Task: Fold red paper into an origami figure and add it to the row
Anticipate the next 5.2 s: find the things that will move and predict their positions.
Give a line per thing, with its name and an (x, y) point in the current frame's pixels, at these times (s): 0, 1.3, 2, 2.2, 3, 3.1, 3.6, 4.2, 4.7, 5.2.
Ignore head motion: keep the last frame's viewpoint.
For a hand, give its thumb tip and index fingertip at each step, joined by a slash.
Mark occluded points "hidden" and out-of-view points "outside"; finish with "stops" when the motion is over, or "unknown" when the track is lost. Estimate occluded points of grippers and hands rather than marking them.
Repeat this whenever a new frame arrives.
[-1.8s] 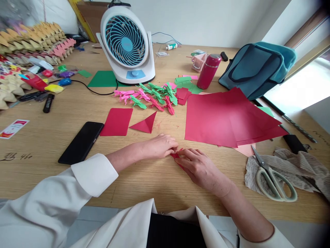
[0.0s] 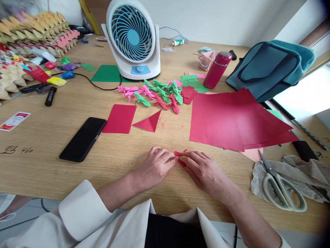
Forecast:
small red origami figure: (180, 158) (181, 159) (191, 156) (197, 157) (192, 149) (193, 149) (193, 153) (193, 152) (189, 148) (187, 147)
left hand: (172, 163)/(179, 159) (171, 162)/(178, 160) (180, 149)/(184, 149) (189, 152)/(192, 153) (186, 146)/(183, 150) (186, 145)/(186, 147) (187, 149)/(190, 148) (184, 151)/(188, 152) (191, 149)/(183, 150) (187, 148)/(183, 150)
right hand: (187, 166)/(179, 160) (187, 162)/(180, 162) (194, 152)/(195, 164) (195, 155)/(192, 161) (190, 150)/(190, 152) (192, 148)/(191, 152) (192, 151)/(187, 154) (193, 150)/(190, 155) (190, 153)/(189, 155) (188, 152)/(189, 153)

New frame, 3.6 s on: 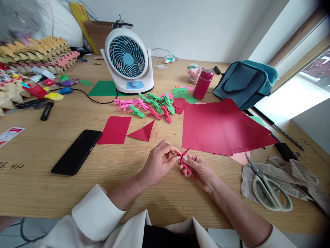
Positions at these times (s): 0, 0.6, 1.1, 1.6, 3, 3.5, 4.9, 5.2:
small red origami figure: (184, 160) (184, 158) (180, 155) (178, 154) (179, 155) (176, 154) (175, 158) (174, 157)
left hand: (178, 156)/(181, 155) (175, 158)/(179, 159) (181, 156)/(175, 157) (178, 156)/(175, 157) (178, 158)/(169, 160) (180, 156)/(175, 157) (179, 157)/(174, 158) (177, 152)/(170, 156)

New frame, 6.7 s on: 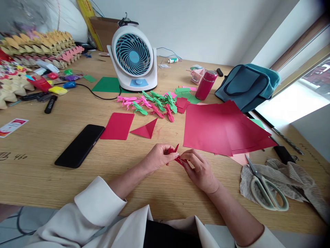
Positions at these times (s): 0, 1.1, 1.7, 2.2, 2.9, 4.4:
left hand: (180, 154)/(175, 158) (181, 155)/(176, 160) (182, 157)/(177, 161) (180, 157)/(179, 159) (176, 158)/(176, 161) (178, 151)/(179, 147)
right hand: (184, 161)/(180, 160) (180, 156)/(183, 159) (182, 156)/(185, 154) (183, 154)/(184, 156) (181, 154)/(182, 157) (182, 155)/(180, 152)

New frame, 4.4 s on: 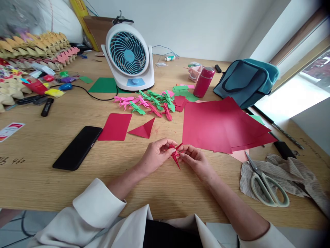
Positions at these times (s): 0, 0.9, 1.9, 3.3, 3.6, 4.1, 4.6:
small red origami figure: (175, 154) (176, 156) (185, 151) (185, 150) (184, 151) (182, 151) (179, 150)
left hand: (176, 150)/(177, 146) (178, 153)/(180, 144) (179, 157)/(182, 159) (177, 153)/(176, 153) (178, 153)/(176, 153) (179, 155)/(180, 151) (182, 156)/(180, 152)
right hand: (180, 154)/(178, 151) (178, 156)/(178, 155) (183, 152)/(185, 152) (181, 151)/(184, 152) stops

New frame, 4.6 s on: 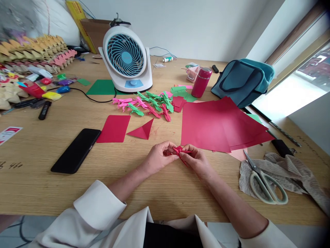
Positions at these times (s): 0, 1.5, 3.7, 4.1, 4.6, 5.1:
small red origami figure: (178, 150) (173, 149) (164, 146) (157, 145) (165, 138) (172, 139)
left hand: (181, 157)/(179, 152) (180, 155)/(176, 155) (169, 149)/(164, 152) (167, 149)/(163, 151) (171, 142)/(168, 142) (177, 140)/(174, 141)
right hand: (179, 152)/(182, 154) (178, 152)/(181, 151) (129, 122)/(131, 119) (160, 145)/(162, 145) (166, 139)/(170, 144) (175, 141)/(175, 144)

